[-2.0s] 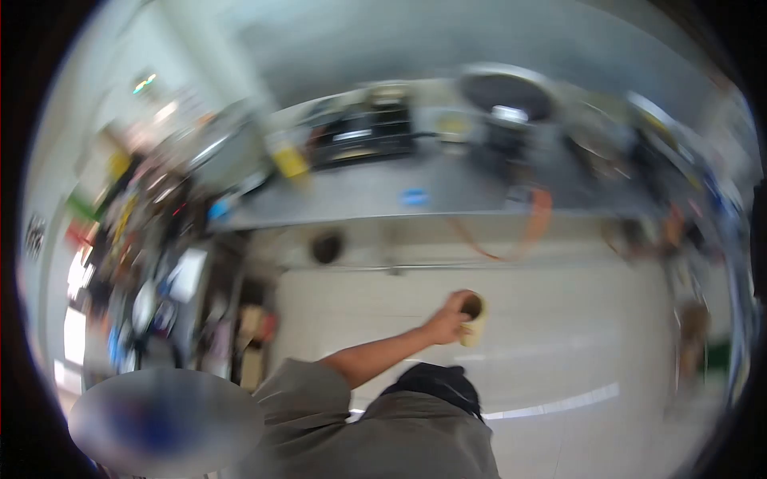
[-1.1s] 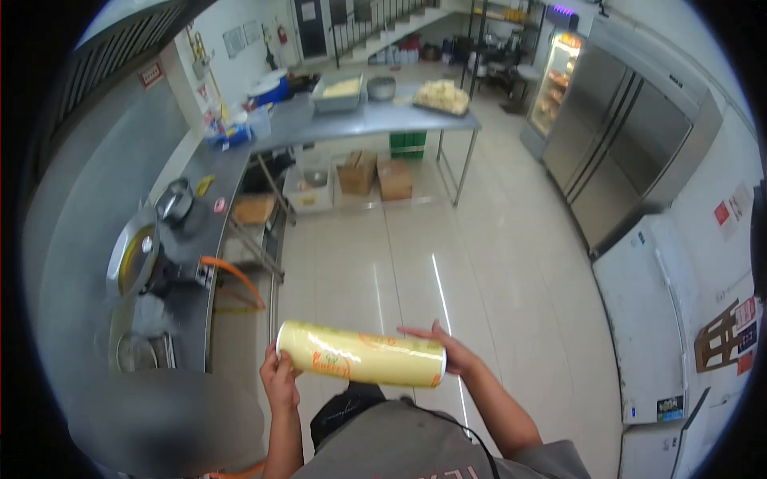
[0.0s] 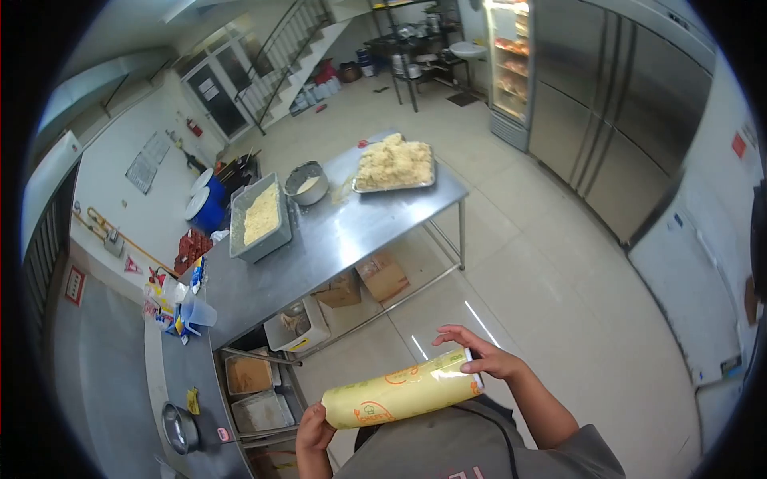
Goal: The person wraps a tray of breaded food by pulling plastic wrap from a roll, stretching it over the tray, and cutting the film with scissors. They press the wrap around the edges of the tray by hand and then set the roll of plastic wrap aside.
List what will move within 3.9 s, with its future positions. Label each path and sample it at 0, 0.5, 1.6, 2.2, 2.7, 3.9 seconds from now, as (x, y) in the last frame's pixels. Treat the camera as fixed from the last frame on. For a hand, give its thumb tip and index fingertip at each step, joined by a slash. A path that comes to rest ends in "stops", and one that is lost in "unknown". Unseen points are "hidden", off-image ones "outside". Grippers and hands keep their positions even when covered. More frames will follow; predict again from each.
yellow plastic wrap roll: (401, 390) (348, 276) (340, 320) (297, 311) (277, 273) (308, 267)
metal tray of breaded food: (394, 166) (394, 166) (392, 178) (377, 211) stops
left hand: (318, 397)/(339, 396) (308, 298)/(309, 296) (328, 328)/(326, 333) (282, 318)/(278, 319) (257, 283)/(254, 283) (289, 278)/(286, 284)
right hand: (461, 367)/(440, 330) (391, 225)/(391, 230) (422, 188)/(422, 190) (386, 246)/(385, 252) (366, 236)/(370, 244) (337, 148)/(338, 149)

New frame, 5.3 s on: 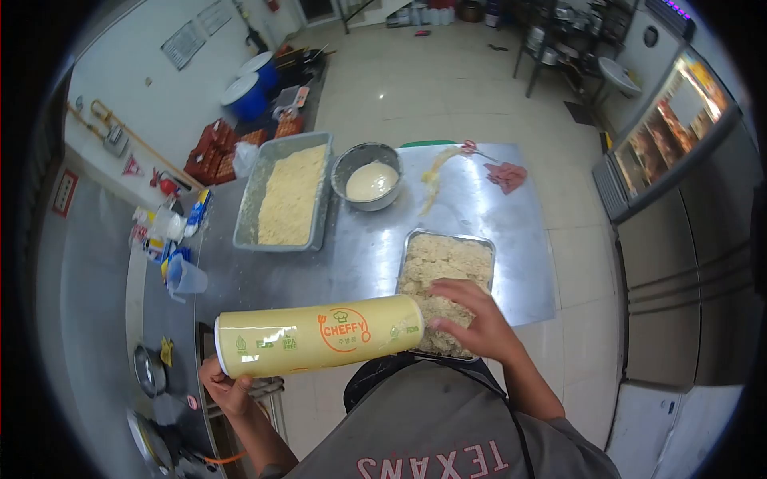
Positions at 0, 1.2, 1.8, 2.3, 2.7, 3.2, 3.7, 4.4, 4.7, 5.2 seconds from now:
yellow plastic wrap roll: (320, 335) (477, 228) (467, 211) (465, 210) (455, 211) (462, 207) (465, 211) (471, 213) (468, 212) (467, 202)
left hand: (250, 375)/(245, 357) (437, 216)/(434, 205) (424, 206)/(426, 202) (431, 207)/(428, 186) (430, 212)/(431, 194) (453, 214)/(455, 197) (484, 218)/(483, 206) (475, 200)/(475, 199) (439, 208)/(440, 199) (446, 207)/(449, 197)
right hand: (440, 316)/(438, 287) (532, 250)/(529, 246) (506, 211)/(509, 200) (502, 216)/(500, 211) (504, 213)/(501, 212) (506, 204)/(507, 203) (500, 195)/(498, 196) (489, 207)/(485, 201) (487, 209)/(482, 204) (487, 189)/(487, 189)

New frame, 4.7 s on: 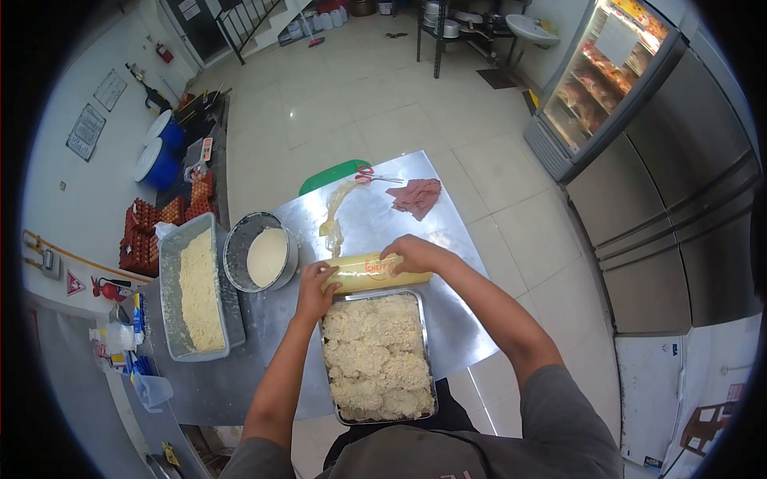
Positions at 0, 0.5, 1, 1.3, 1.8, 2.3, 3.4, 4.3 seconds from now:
yellow plastic wrap roll: (372, 272) (367, 259) (369, 254) (368, 252) (371, 251) (368, 254) (358, 264) (348, 265)
left hand: (336, 279)/(334, 268) (345, 274)/(345, 262) (343, 260)/(342, 257) (372, 249)/(368, 245) (372, 241)/(370, 240) (357, 231)/(354, 228) (320, 258)/(322, 259) (301, 276)/(302, 277)
right hand: (393, 262)/(386, 256) (388, 236)/(389, 233) (389, 226)/(390, 222) (389, 223)/(390, 222) (388, 224)/(389, 222) (386, 227)/(386, 224) (382, 234)/(379, 231) (377, 235)/(376, 233)

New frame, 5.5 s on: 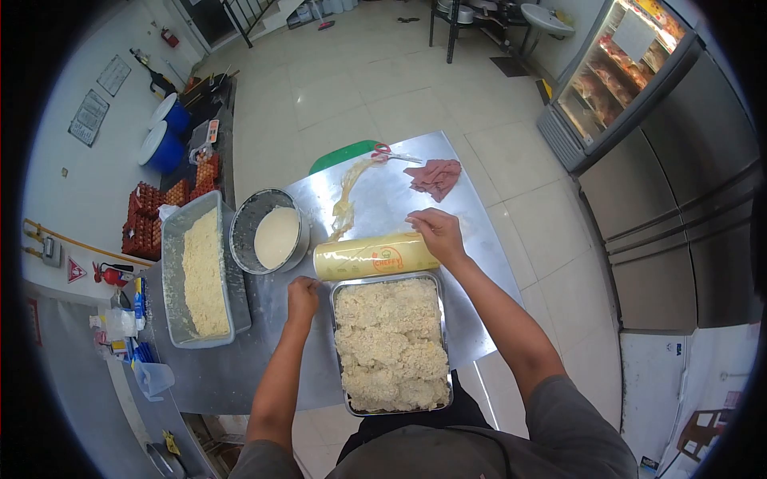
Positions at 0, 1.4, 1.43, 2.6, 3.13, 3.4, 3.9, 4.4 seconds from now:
yellow plastic wrap roll: (376, 256) (371, 256) (371, 257) (399, 247) (403, 242) (403, 247) (392, 244) (379, 241)
left hand: (313, 282)/(316, 282) (301, 258)/(305, 257) (301, 259)/(305, 258) (342, 225)/(332, 203) (394, 239)/(390, 234) (382, 232)/(377, 231) (364, 250)/(360, 244) (338, 241)/(338, 245)
right hand: (416, 217)/(411, 214) (422, 214)/(417, 212) (422, 214)/(417, 211) (430, 203)/(427, 199) (437, 200)/(434, 196) (435, 195)/(432, 191) (425, 182)/(427, 184) (411, 182)/(412, 183)

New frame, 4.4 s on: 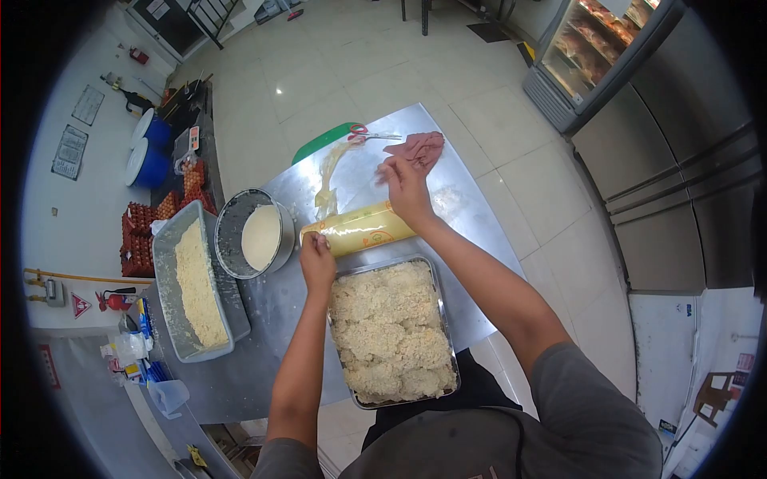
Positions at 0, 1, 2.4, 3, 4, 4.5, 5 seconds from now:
yellow plastic wrap roll: (361, 229) (352, 238) (372, 241) (357, 261) (337, 302) (347, 285) (363, 238)
left hand: (320, 233)/(321, 238) (300, 251)/(300, 251) (269, 256)/(269, 253) (221, 366)/(219, 357) (311, 477)/(312, 474) (338, 455)/(340, 450) (353, 404)/(353, 397)
right hand: (385, 162)/(386, 163) (374, 165)/(375, 164) (419, 174)/(417, 175) (503, 304)/(500, 299) outside (449, 459)/(450, 458) (452, 396)/(446, 393)

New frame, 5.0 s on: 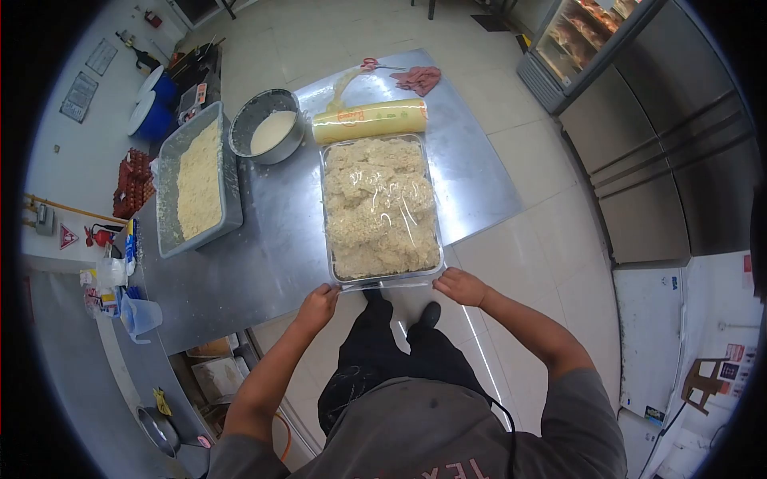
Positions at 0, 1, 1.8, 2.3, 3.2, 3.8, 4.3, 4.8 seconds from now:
metal tray of breaded food: (381, 208) (381, 208) (378, 202) (378, 203) (377, 218) (359, 197) (349, 161) (357, 116)
left hand: (338, 293)/(339, 287) (328, 262)/(334, 268) (333, 267)/(335, 250) (315, 231)/(338, 235) (313, 265)/(320, 266) (283, 270)/(278, 249) (271, 229)/(264, 207) (293, 158)/(301, 153)
right hand: (444, 289)/(438, 283) (446, 253)/(438, 256) (447, 219)/(430, 233) (448, 219)/(429, 236) (445, 255)/(441, 273) (465, 267)/(461, 281) (460, 216)/(455, 240) (435, 141)/(430, 162)

